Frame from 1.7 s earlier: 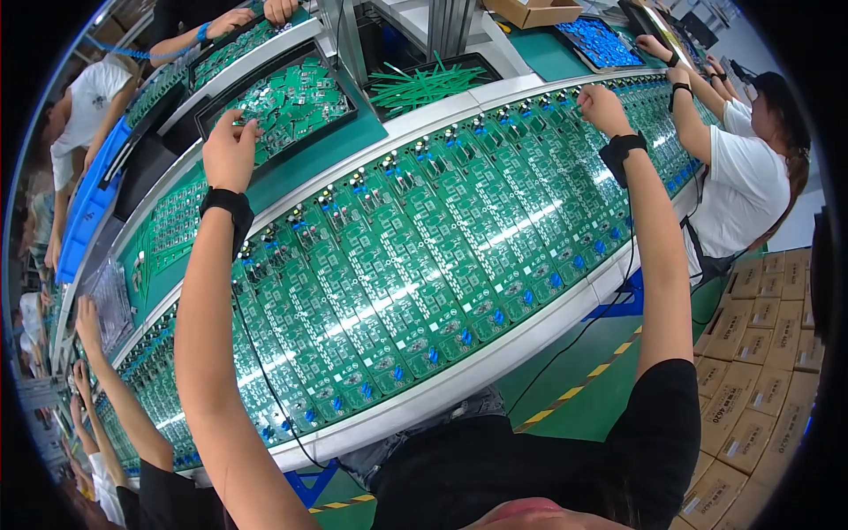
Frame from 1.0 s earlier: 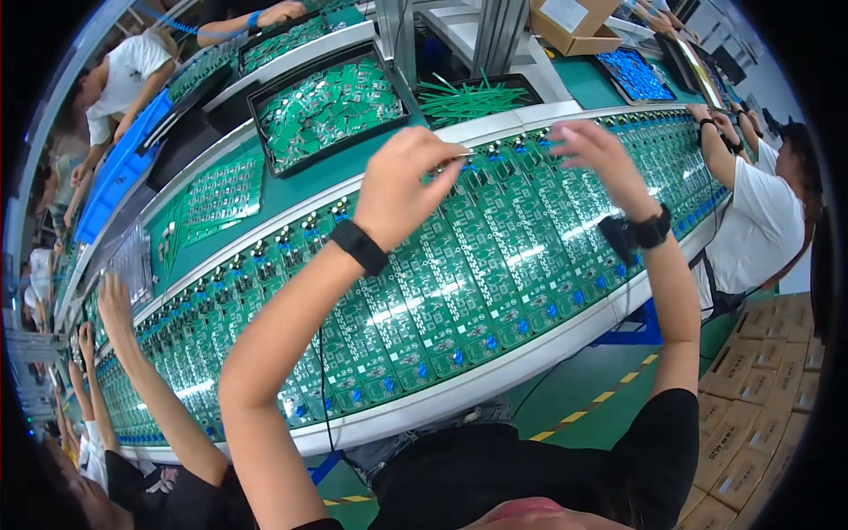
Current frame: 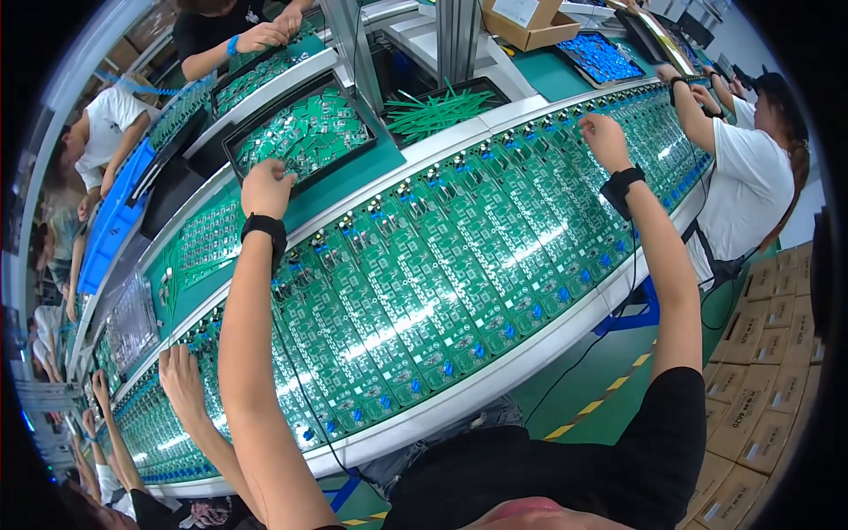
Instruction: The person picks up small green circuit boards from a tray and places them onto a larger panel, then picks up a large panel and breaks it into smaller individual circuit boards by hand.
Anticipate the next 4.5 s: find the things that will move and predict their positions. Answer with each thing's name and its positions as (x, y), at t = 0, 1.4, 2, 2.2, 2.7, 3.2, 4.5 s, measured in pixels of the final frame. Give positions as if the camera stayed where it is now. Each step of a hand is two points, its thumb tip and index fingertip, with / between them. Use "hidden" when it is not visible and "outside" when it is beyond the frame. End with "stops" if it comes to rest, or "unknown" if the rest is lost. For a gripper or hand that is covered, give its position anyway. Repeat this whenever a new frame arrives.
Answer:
small green circuit board: (582, 125) (570, 111) hidden hidden hidden hidden hidden
small green circuit board: (288, 170) (325, 151) (438, 161) (557, 109) (592, 113) (588, 111) hidden
small green circuit board: hidden hidden hidden hidden hidden (289, 152) (425, 131)
left hand: (291, 173)/(279, 166) (324, 158)/(322, 153) (407, 172)/(408, 169) (304, 163)/(299, 157) (295, 174)/(288, 160) (287, 157)/(286, 149) (404, 131)/(414, 144)
right hand: (585, 129)/(581, 123) (573, 117)/(569, 107) (454, 150)/(450, 142) (558, 105)/(555, 98) (596, 116)/(593, 112) (594, 114)/(590, 111) (445, 122)/(440, 122)

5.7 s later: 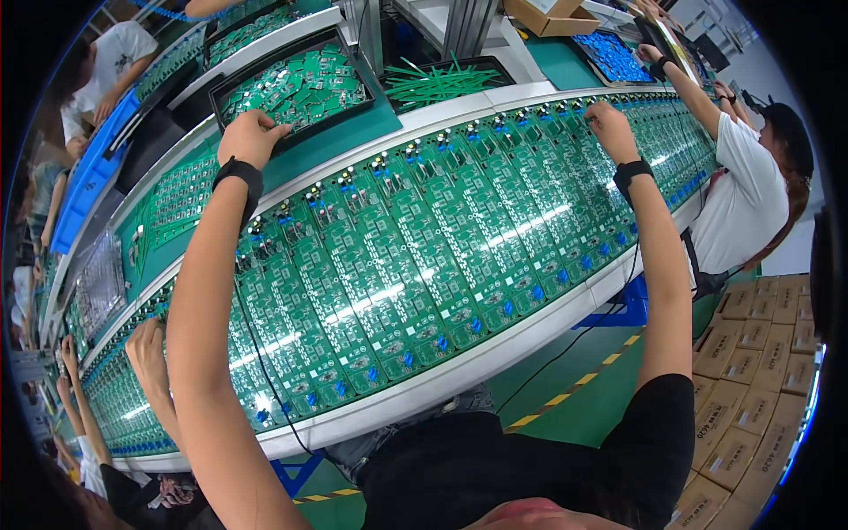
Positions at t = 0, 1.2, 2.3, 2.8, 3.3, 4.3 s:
small green circuit board: (282, 123) (368, 112) (663, 121) (640, 116) (591, 126) (588, 126)
small green circuit board: hidden hidden (288, 125) (274, 121) (268, 126) (262, 137)
left hand: (288, 128)/(267, 129) (354, 117)/(357, 103) (290, 130)/(283, 119) (284, 123)/(274, 120) (279, 127)/(269, 126) (276, 137)/(265, 137)
right hand: (593, 123)/(589, 116) (500, 110)/(494, 97) (674, 120)/(672, 115) (643, 113)/(635, 118) (594, 124)/(593, 130) (591, 128)/(587, 126)

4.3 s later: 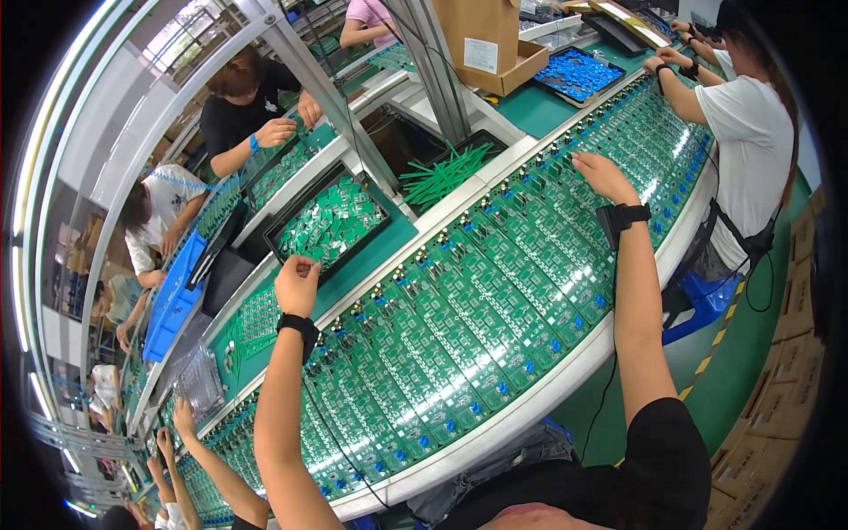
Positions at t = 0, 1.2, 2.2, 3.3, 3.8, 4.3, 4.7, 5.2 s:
small green circuit board: (574, 159) (572, 154) (575, 154) (593, 138) (587, 141) stops
small green circuit board: (307, 266) (310, 264) hidden (412, 394) (392, 391) (436, 380) (526, 336) (551, 327)
right hand: (575, 161)/(574, 159) (576, 156)/(579, 162) (577, 158)/(573, 155) (594, 139)/(592, 135) (589, 139)/(588, 139) stops

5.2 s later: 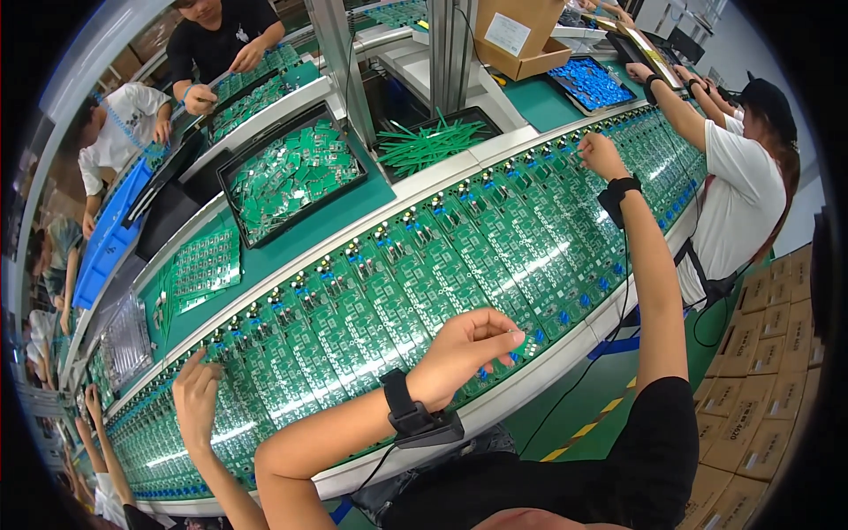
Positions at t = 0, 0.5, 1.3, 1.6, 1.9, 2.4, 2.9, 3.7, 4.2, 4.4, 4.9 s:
small green circuit board: (522, 342) (507, 307) (480, 246) (480, 256) (483, 287) (462, 322) (443, 363) (445, 377) (450, 380) stops
small green circuit board: hidden hidden hidden hidden (493, 304) (500, 299) (603, 191) (582, 160) (576, 149) (576, 153) (567, 147)
left hand: (520, 337)/(518, 336) (499, 307)/(502, 303) (471, 246)/(473, 236) (469, 250)/(470, 242) (468, 280)/(471, 269) (444, 316)/(444, 304) (430, 360)/(430, 350) (431, 371)/(431, 363) (436, 373)/(438, 364) stops
right hand: (583, 152)/(581, 151) (576, 149)/(580, 145) (488, 261)/(480, 236) (492, 273)/(484, 240) (500, 304)/(491, 270) (506, 312)/(500, 288) (599, 190)/(598, 183) (587, 154)/(584, 150) (577, 156)/(576, 149) (580, 156)/(577, 152) (573, 150)/(571, 144)

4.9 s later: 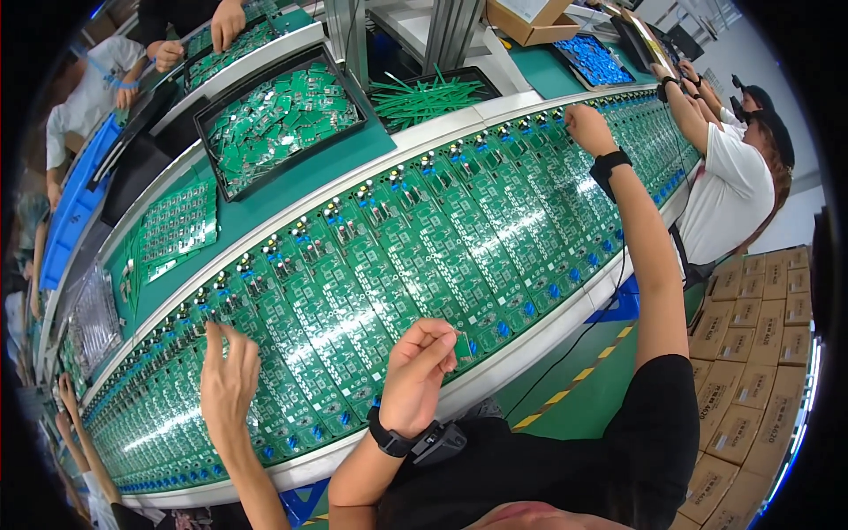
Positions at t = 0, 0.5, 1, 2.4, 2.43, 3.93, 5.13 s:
small green circuit board: (461, 344) (438, 332) (434, 306) (589, 121) (589, 121) hidden hidden
left hand: (447, 338)/(447, 330) (431, 336)/(422, 325) (422, 323)/(428, 309) (450, 331)/(457, 325) (450, 330)/(456, 325) (447, 313)/(455, 305) (451, 309)/(457, 300)
right hand: (571, 124)/(570, 118) (461, 329)/(447, 303) (452, 311)/(450, 298) (588, 122)/(593, 120) (587, 122)/(592, 119) (396, 77)/(403, 69) (335, 92)/(342, 81)

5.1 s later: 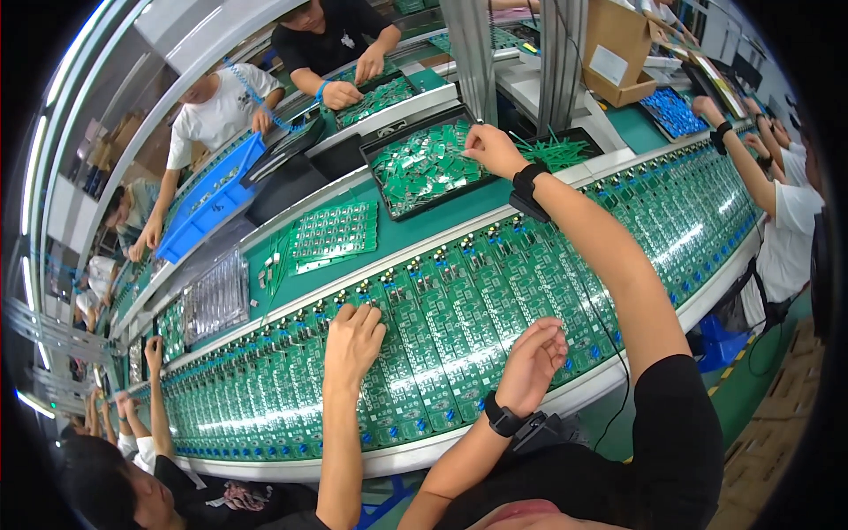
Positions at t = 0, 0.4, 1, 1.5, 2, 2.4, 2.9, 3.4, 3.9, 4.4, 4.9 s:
small green circuit board: (465, 150) (653, 158) (662, 168) (664, 169) (666, 164) (664, 159) (663, 160) (664, 159) (662, 159) (662, 159) hidden
left hand: (552, 329)/(557, 323) (560, 334)/(565, 329) (555, 330)/(559, 328) (558, 330)/(561, 327) (567, 328)/(573, 325) (573, 326)/(580, 323) (579, 329)/(586, 325) (580, 330)/(585, 325) (586, 330)/(592, 327) (589, 335)/(595, 332) (533, 373)/(538, 367)
right hand: (464, 154)/(469, 145) (644, 148)/(644, 143) (669, 169)/(666, 165) (670, 171)/(666, 168) (667, 165)/(665, 163) (666, 160)/(665, 161) (667, 162)/(665, 163) (667, 161)/(664, 160) (667, 163)/(664, 160) (667, 162)/(664, 159) (574, 245)/(567, 228)

